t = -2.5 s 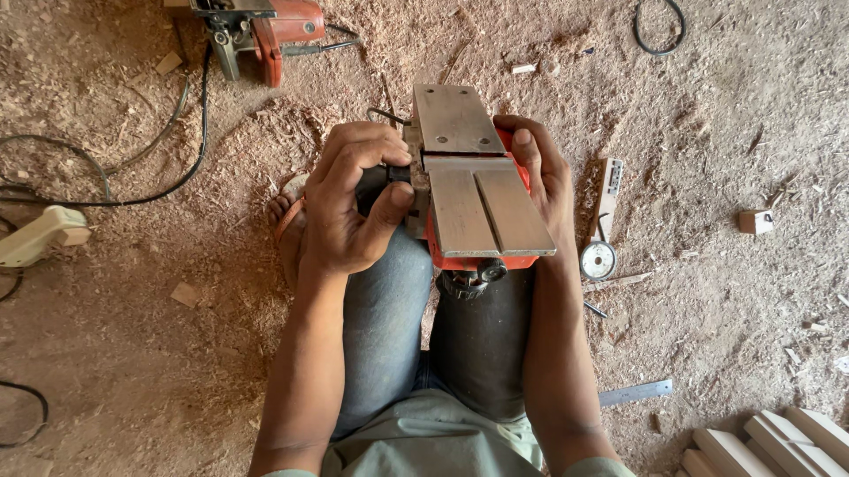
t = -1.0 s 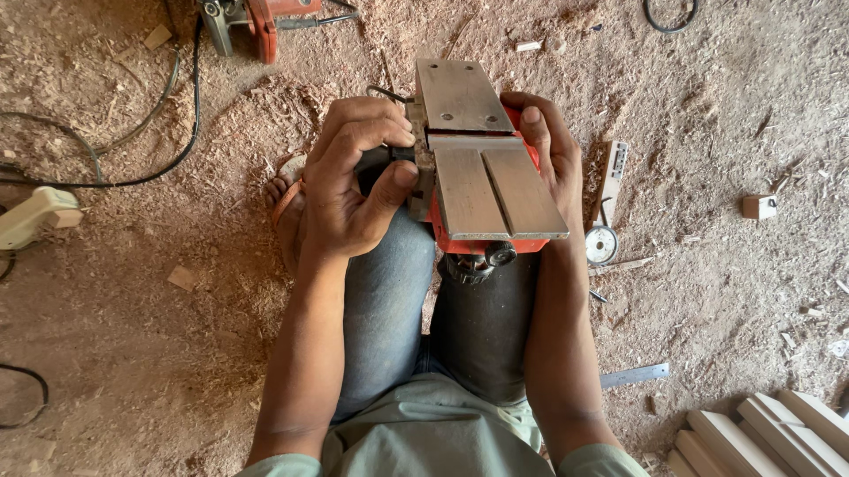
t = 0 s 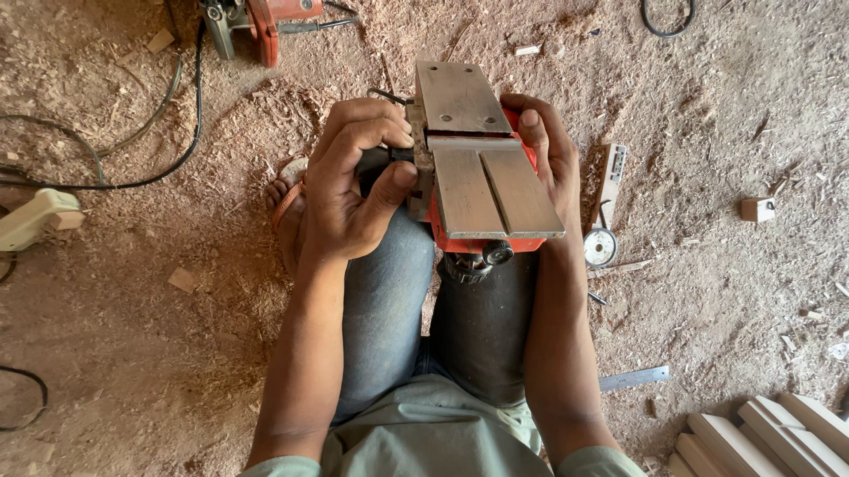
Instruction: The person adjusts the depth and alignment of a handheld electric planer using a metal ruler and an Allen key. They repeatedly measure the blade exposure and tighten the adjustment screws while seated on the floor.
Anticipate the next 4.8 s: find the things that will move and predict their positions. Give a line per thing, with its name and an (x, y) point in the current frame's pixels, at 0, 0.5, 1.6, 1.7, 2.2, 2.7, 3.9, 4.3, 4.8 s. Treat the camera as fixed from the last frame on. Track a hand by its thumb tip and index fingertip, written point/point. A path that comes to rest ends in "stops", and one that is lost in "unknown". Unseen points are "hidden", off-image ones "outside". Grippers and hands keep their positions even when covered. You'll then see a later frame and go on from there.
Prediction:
red electric planer with metal sole: (475, 152) (476, 150) (487, 189) (487, 201) (457, 229) (497, 233) (520, 207) (518, 215) (493, 209)
metal planer blade clamp plate: (618, 163) (618, 163) (618, 163) (618, 163) (618, 163) (614, 151) (630, 224) (651, 230) (574, 245)
left hand: (413, 178)/(407, 143) (413, 173)/(404, 140) (439, 245)/(425, 213) (434, 260)/(427, 239) (410, 298)/(393, 280) (465, 299)/(461, 282) (471, 266)/(468, 257) (464, 274)/(464, 267) (453, 285)/(456, 277)
right hand: (530, 111)/(505, 102) (531, 111)/(503, 102) (540, 131)/(516, 106) (544, 147)/(521, 130) (589, 187)/(586, 185) (615, 157)/(613, 157) (588, 250)/(602, 233) (601, 259)/(604, 241) (535, 266)/(520, 269)

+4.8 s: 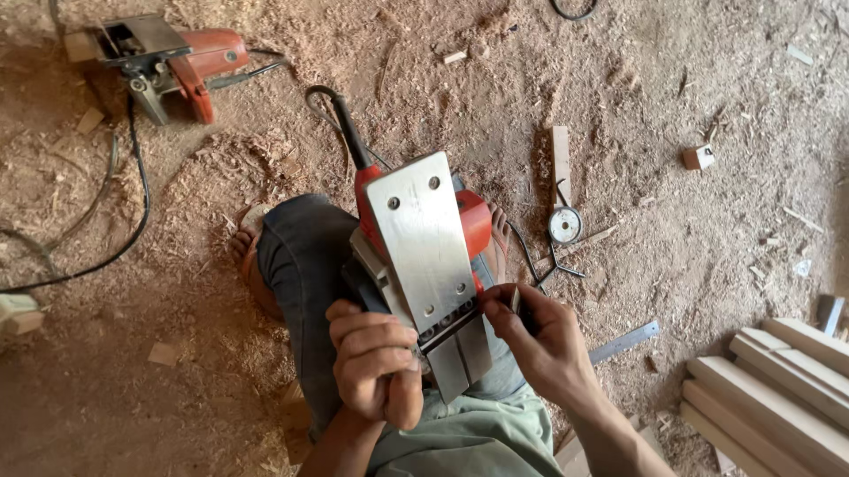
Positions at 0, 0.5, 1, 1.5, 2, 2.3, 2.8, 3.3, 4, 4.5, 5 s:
red electric planer with metal sole: (431, 276) (430, 280) (435, 285) (439, 289) (443, 288) (442, 285) (442, 288) (440, 294) (438, 288) (411, 290) (389, 292)
metal planer blade clamp plate: (515, 299) (511, 295) (556, 321) (580, 331) (548, 357) (538, 353) (523, 368) (487, 379) (488, 371) (500, 363) (490, 373)
left hand: (404, 358)/(402, 357) (411, 350)/(414, 343) (447, 356)/(434, 348) (446, 362)/(431, 351) (441, 367)/(432, 351) (438, 363)/(430, 349) (436, 368)/(433, 347) (454, 378)/(448, 363) (440, 377)/(439, 366) (412, 380)/(407, 369) (402, 370)/(398, 364)
right hand: (493, 307)/(483, 307) (489, 295)/(474, 310) (503, 308)/(482, 315) (521, 319)/(495, 304) (511, 333)/(500, 320) (506, 336)/(495, 321) (506, 347)/(486, 323) (495, 349)/(475, 340) (496, 326)/(495, 342) (479, 330)/(475, 322) (466, 340)/(469, 334)

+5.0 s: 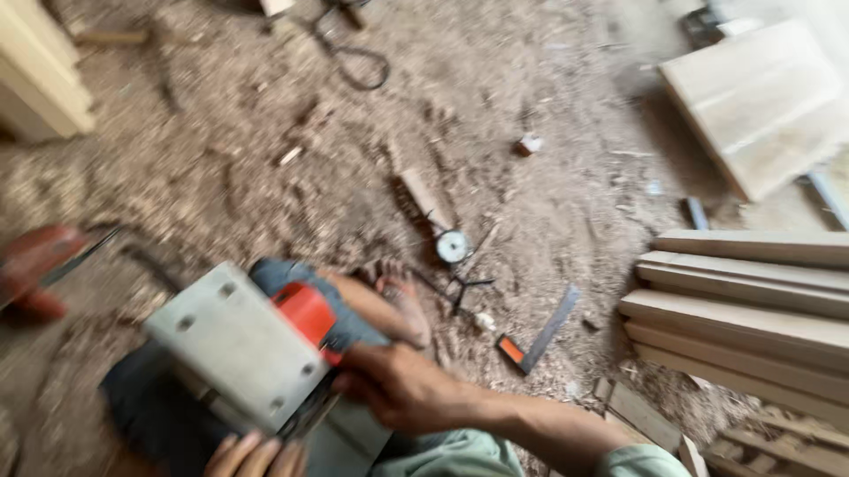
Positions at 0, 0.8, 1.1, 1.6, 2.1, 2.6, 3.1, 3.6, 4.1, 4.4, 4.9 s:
red electric planer with metal sole: (265, 371) (292, 351) (297, 348) (299, 349) (299, 348) (299, 350) (297, 349) (299, 350) (301, 350) stops
metal planer blade clamp plate: (314, 409) (332, 392) (335, 388) (336, 389) (336, 387) (334, 388) (328, 387) stops
left hand: (302, 440)/(294, 437) (314, 429)/(303, 420) (326, 430)/(311, 418) (322, 428)/(311, 421) (326, 426)/(311, 424) (327, 426)/(308, 428) (324, 429)/(309, 417) (320, 427)/(312, 419) (322, 429)/(316, 423) stops
right hand: (342, 386)/(348, 378) (369, 370)/(369, 360) (367, 369)/(370, 366) (367, 369)/(372, 364) (367, 367)/(372, 362) (367, 367)/(368, 362) (357, 372)/(355, 357) (354, 378)/(349, 356) (354, 383)/(348, 361) stops

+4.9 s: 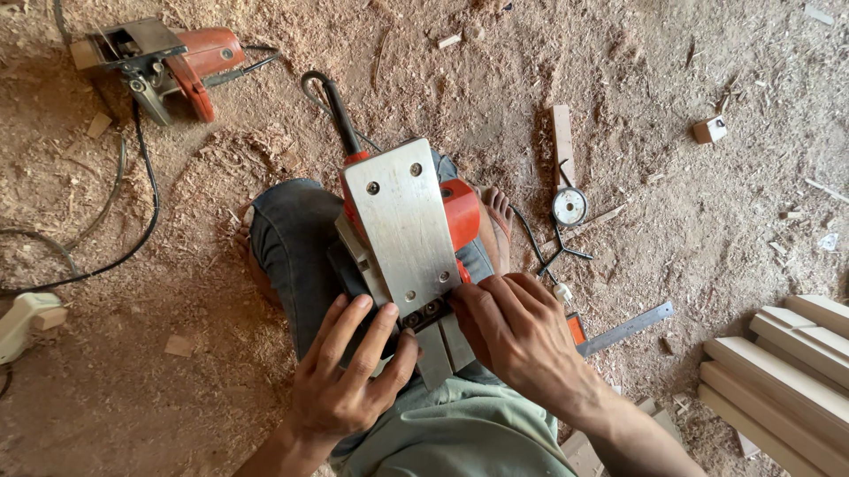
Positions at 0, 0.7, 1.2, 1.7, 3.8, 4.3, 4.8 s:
red electric planer with metal sole: (415, 261) (415, 260) (414, 260) (419, 259) hidden hidden (368, 231)
left hand: (413, 347)/(409, 339) (414, 348)/(410, 338) (416, 349)/(410, 338) (387, 337)/(384, 319) unknown
right hand: (461, 317)/(463, 291) (456, 307)/(466, 290) (453, 311)/(464, 293) (433, 339)/(426, 315) (670, 145)/(667, 144) (696, 94)/(697, 81) (707, 102)/(699, 109)

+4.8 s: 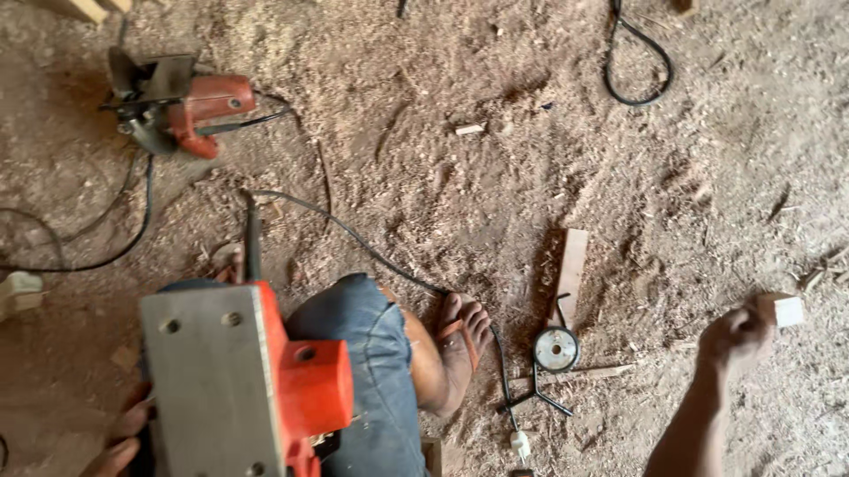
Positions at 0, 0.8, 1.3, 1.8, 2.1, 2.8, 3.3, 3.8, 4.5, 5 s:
red electric planer with metal sole: (232, 391) outside outside outside outside outside outside stops
left hand: outside/(112, 457) outside outside outside outside outside stops
right hand: (744, 296)/(735, 299) (307, 424)/(317, 399) (294, 402)/(288, 378) outside outside outside outside outside outside outside

